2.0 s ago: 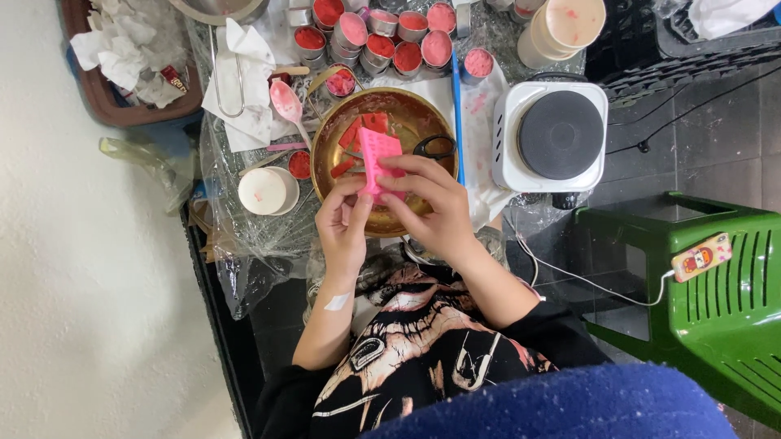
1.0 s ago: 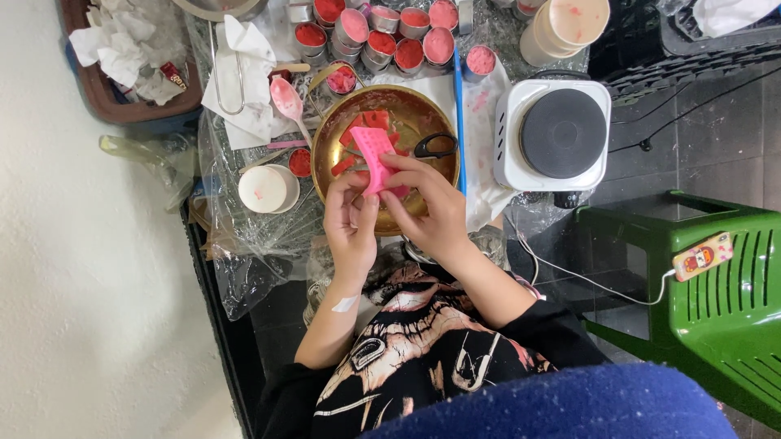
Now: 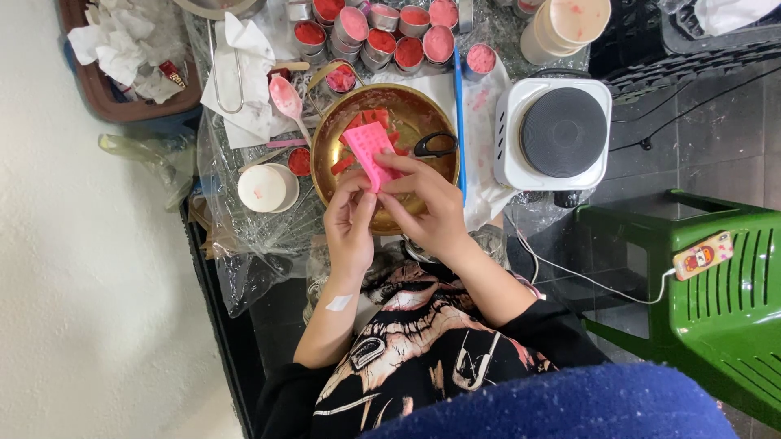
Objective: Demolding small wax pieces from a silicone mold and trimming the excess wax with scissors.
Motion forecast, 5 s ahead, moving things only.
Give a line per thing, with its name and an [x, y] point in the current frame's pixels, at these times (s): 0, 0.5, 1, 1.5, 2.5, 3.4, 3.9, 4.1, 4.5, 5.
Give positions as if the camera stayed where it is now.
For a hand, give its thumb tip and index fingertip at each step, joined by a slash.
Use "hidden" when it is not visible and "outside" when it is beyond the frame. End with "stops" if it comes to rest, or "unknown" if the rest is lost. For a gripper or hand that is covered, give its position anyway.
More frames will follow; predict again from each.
pink silicone alphabet mold: [371, 154] [320, 166] [289, 167] [293, 170] [351, 171] [367, 169] stops
left hand: [373, 194]/[373, 187] [286, 189]/[291, 176] [252, 193]/[255, 181] [257, 196]/[262, 185] [327, 188]/[319, 172] [360, 189]/[332, 161] stops
right hand: [379, 195]/[388, 184] [398, 175]/[403, 167] [365, 106]/[364, 85] [332, 83]/[338, 69] [374, 158]/[376, 143] [371, 191]/[369, 170] [374, 187]/[378, 174] stops

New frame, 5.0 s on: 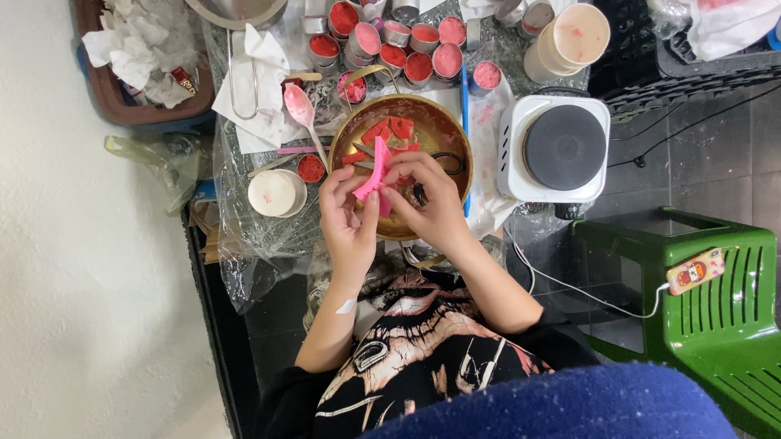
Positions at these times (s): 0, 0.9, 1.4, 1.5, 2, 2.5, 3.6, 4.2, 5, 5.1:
pink silicone alphabet mold: [377, 173] [318, 177] [231, 191] [227, 191] [234, 190] [220, 191] [380, 176] [379, 175] [376, 169] [376, 168]
left hand: [373, 195]/[349, 168] [304, 197]/[279, 180] [211, 217]/[187, 206] [210, 217]/[186, 206] [214, 217]/[191, 206] [201, 218]/[177, 208] [362, 197]/[360, 180] [363, 199]/[362, 186] [367, 202]/[367, 195] [370, 203]/[366, 197]
right hand: [384, 193]/[391, 179] [366, 99]/[370, 94] [342, 127]/[345, 120] [326, 146]/[328, 134] [318, 169]/[317, 156] [279, 199]/[275, 189] [380, 198]/[383, 178] stops

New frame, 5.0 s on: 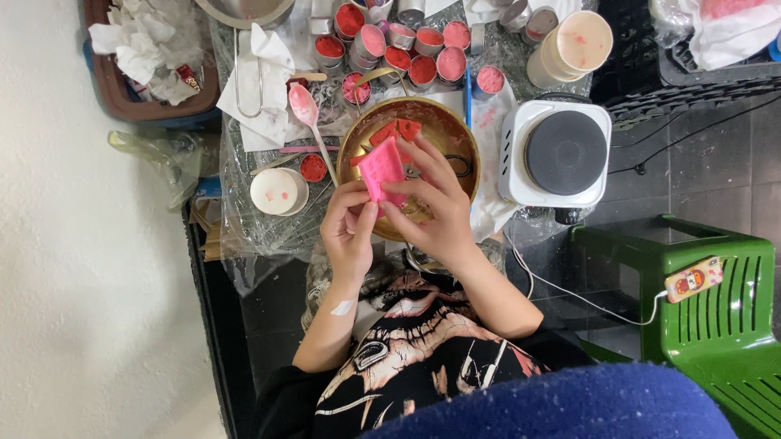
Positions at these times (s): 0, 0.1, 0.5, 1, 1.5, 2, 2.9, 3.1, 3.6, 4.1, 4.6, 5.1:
pink silicone alphabet mold: [382, 171] [383, 170] [383, 171] [289, 182] [193, 211] [279, 190] [346, 178] [348, 178] [346, 182] [192, 207] [274, 193] [316, 183]
left hand: [372, 204]/[372, 196] [375, 205]/[371, 199] [377, 208]/[374, 203] [279, 209]/[275, 200] [164, 242]/[168, 222] [257, 210]/[255, 198] [341, 209]/[340, 195] [345, 209]/[342, 196] [339, 210]/[334, 193] [175, 235]/[168, 219] [252, 206]/[246, 190] [308, 206]/[304, 190]
right hand: [387, 203]/[389, 186] [387, 203]/[391, 184] [391, 201]/[392, 185] [383, 186]/[378, 182] [281, 192]/[279, 185] [313, 199]/[303, 184] [351, 206]/[351, 189] [352, 204]/[354, 187] [361, 191]/[359, 179] [285, 193]/[284, 183] [310, 187]/[299, 172] [315, 205]/[306, 186]

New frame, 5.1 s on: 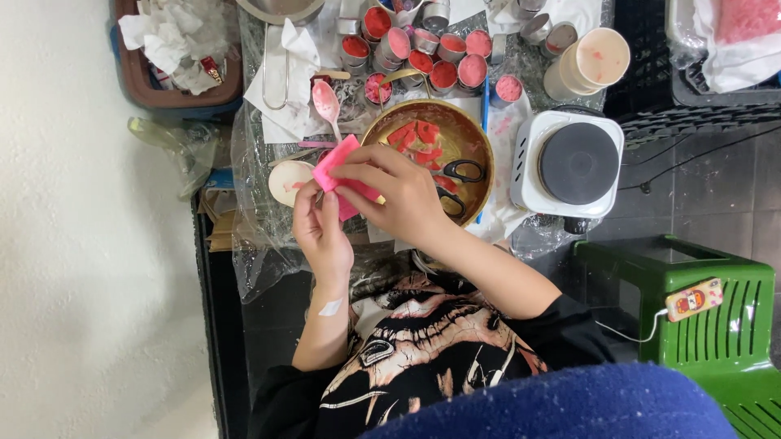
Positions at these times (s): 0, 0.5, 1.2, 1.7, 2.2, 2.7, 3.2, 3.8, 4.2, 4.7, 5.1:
pink silicone alphabet mold: [342, 171] [343, 172] [347, 173] [231, 187] [261, 186] [331, 181] [341, 177] [347, 180] [346, 180] [351, 185] [352, 182]
left hand: [329, 195]/[327, 179] [335, 199]/[331, 183] [339, 199]/[333, 183] [209, 207]/[204, 190] [234, 199]/[230, 181] [312, 192]/[308, 177] [328, 196]/[325, 185] [331, 199]/[327, 181] stops
right hand: [342, 191]/[336, 171] [351, 191]/[347, 176] [355, 181]/[351, 168] [323, 175]/[326, 166] [325, 162]/[322, 151] [330, 191]/[319, 170] [341, 192]/[333, 174] [344, 193]/[343, 175] [344, 190]/[342, 176] [357, 174]/[354, 168] [369, 178]/[363, 177]

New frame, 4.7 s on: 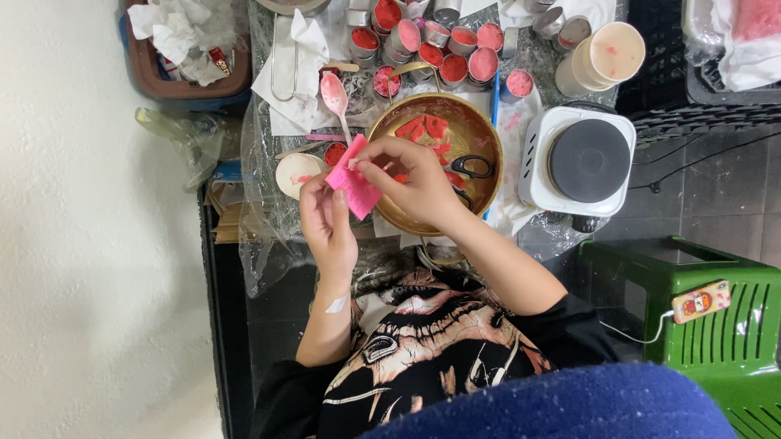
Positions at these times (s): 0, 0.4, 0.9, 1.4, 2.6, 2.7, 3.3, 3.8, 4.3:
pink silicone alphabet mold: [355, 179] [356, 176] [378, 174] [390, 171] [389, 171] [380, 171] [381, 158] [310, 166] [378, 154]
left hand: [339, 193]/[332, 176] [339, 191]/[331, 175] [373, 188]/[376, 177] [387, 186]/[387, 179] [383, 180]/[383, 173] [369, 178]/[371, 172] [367, 180]/[369, 169] [296, 181]/[273, 163] [363, 170]/[347, 146]
right hand: [361, 168]/[358, 162] [373, 172]/[368, 171] [392, 192]/[395, 180] [398, 197]/[403, 183] [417, 177]/[413, 170] [412, 171]/[409, 166] [413, 147]/[411, 141] [367, 165]/[365, 155] [433, 181]/[437, 172]

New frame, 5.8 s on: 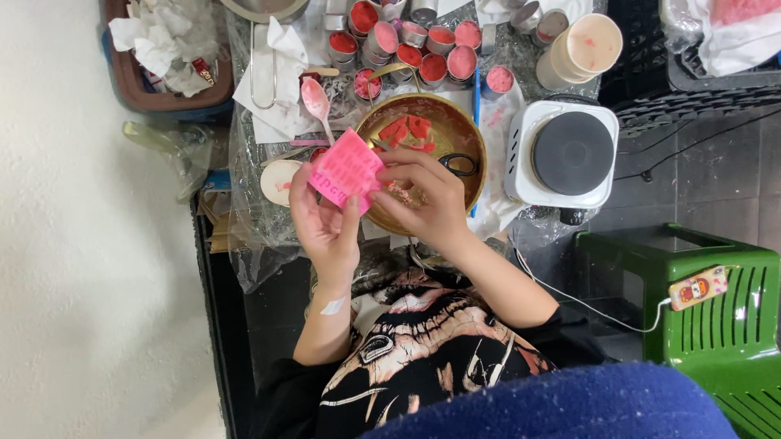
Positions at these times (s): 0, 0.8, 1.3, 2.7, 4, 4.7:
pink silicone alphabet mold: [348, 172] [360, 172] [357, 175] [322, 174] [367, 182] [366, 181]
left hand: [355, 199]/[307, 165] [368, 201]/[323, 171] [364, 201]/[316, 171] [336, 193]/[257, 159] [362, 215]/[335, 163] [360, 212]/[334, 161]
right hand: [374, 193]/[383, 175] [388, 190]/[391, 182] [396, 188]/[398, 185] [355, 190]/[350, 166] [387, 203]/[380, 185] [389, 203]/[377, 183]

